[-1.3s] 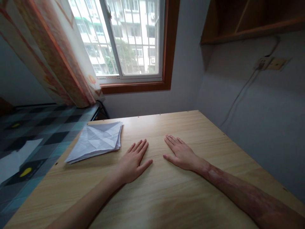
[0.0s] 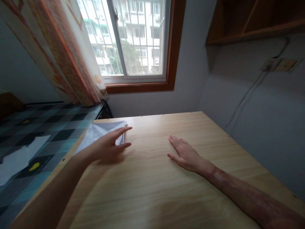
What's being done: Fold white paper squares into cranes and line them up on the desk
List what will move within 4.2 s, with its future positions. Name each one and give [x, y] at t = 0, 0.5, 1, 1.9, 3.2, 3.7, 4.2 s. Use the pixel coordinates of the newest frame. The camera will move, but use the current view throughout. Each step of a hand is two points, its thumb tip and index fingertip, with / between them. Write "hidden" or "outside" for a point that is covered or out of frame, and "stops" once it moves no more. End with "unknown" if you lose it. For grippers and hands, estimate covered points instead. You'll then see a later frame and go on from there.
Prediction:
white creased paper square: [102, 132] [106, 135] [121, 137] [158, 144] [158, 144] [161, 147] [161, 147]
left hand: [131, 144]/[132, 129] [104, 143]/[102, 138] unknown
right hand: [169, 155]/[168, 138] [170, 154]/[167, 139] [169, 155]/[167, 141] [174, 158]/[165, 145] [175, 147]/[176, 131] [172, 153]/[166, 143] [170, 154]/[166, 143]

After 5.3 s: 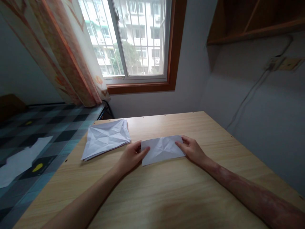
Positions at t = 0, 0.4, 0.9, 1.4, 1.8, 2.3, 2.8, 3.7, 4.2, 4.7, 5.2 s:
white creased paper square: [163, 149] [166, 152] [164, 154] [162, 156] [157, 149] [159, 149] [164, 148] [169, 147] [169, 151] [161, 154] [161, 154]
left hand: [150, 149]/[148, 150] [157, 165]/[165, 154] [159, 167]/[165, 153] [158, 166]/[164, 151] [155, 161]/[163, 156] [159, 171]/[163, 160] [154, 163]/[157, 163] [154, 148]/[154, 150] [156, 162]/[166, 155] [156, 162]/[163, 148] [160, 163]/[162, 149]
right hand: [176, 143]/[175, 144] [173, 148]/[174, 141] [174, 153]/[165, 146] [171, 169]/[161, 153] [174, 174]/[162, 163] [173, 160]/[164, 150] [172, 160]/[168, 152] [179, 141]/[179, 137] [175, 149]/[174, 136] [174, 157]/[162, 151] [172, 161]/[162, 151]

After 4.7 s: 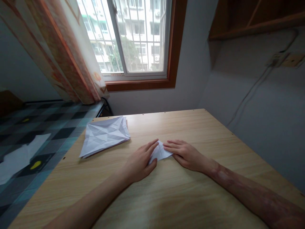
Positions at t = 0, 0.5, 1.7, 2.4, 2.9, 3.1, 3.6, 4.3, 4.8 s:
left hand: [155, 160]/[162, 145] [159, 160]/[161, 147] [152, 158]/[154, 152] [146, 146]/[153, 141] [149, 154]/[153, 151] [154, 162]/[151, 154] [149, 148]/[149, 149] [150, 149]/[153, 151] [152, 151]/[155, 152]
right hand: [173, 155]/[161, 148] [171, 159]/[161, 149] [162, 154]/[159, 149] [163, 148]/[161, 139] [165, 154]/[158, 147] [164, 156]/[160, 150] [165, 150]/[164, 151] [165, 149]/[165, 148] [164, 147]/[166, 140]

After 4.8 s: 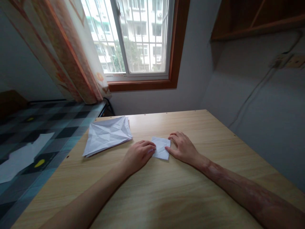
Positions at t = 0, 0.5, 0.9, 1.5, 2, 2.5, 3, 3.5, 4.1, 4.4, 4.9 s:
left hand: [154, 151]/[157, 152] [156, 156]/[157, 151] [156, 155]/[159, 149] [153, 155]/[158, 148] [154, 155]/[158, 151] [154, 154]/[156, 147] [155, 152]/[151, 143] [155, 153]/[156, 148] [157, 158]/[162, 148] [160, 167]/[163, 148] [160, 161]/[159, 155]
right hand: [167, 147]/[168, 140] [167, 147]/[169, 143] [165, 150]/[160, 145] [165, 152]/[157, 149] [164, 151]/[156, 142] [162, 149]/[155, 139] [164, 153]/[158, 142] [164, 153]/[159, 143] [166, 151]/[161, 148] [165, 153]/[162, 149] [163, 163]/[162, 154]

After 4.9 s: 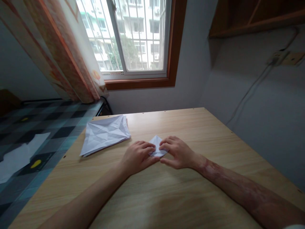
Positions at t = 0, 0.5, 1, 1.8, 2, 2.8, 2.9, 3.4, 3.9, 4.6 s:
left hand: [158, 159]/[157, 153] [153, 152]/[154, 152] [154, 153]/[159, 154] [151, 162]/[151, 165] [151, 164]/[146, 168] [151, 155]/[155, 156] [151, 156]/[155, 158] [154, 156]/[157, 157] [154, 157]/[158, 152] [150, 157]/[156, 152]
right hand: [161, 161]/[160, 152] [163, 151]/[163, 151] [162, 151]/[158, 152] [164, 153]/[171, 159] [166, 154]/[173, 160] [166, 152]/[162, 154] [166, 153]/[161, 153] [167, 154]/[164, 150] [165, 147]/[162, 140] [164, 148]/[163, 141]

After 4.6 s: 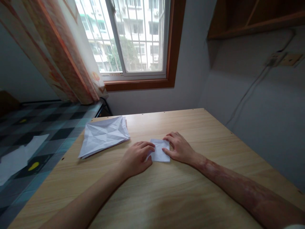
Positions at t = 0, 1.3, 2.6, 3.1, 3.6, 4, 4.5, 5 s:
white creased paper square: [160, 151] [159, 155] [152, 152] [155, 154] [154, 152] [156, 155] [156, 159] [155, 158]
left hand: [149, 158]/[155, 154] [149, 152]/[153, 155] [144, 150]/[148, 144] [152, 147]/[152, 150] [152, 148]/[152, 149] [153, 151]/[150, 150] [152, 151]/[154, 150] [152, 152]/[151, 153]
right hand: [164, 149]/[163, 142] [165, 154]/[156, 151] [162, 176]/[151, 157] [160, 162]/[152, 155] [161, 166]/[151, 152] [162, 161]/[157, 151] [164, 147]/[162, 148] [165, 151]/[163, 151]

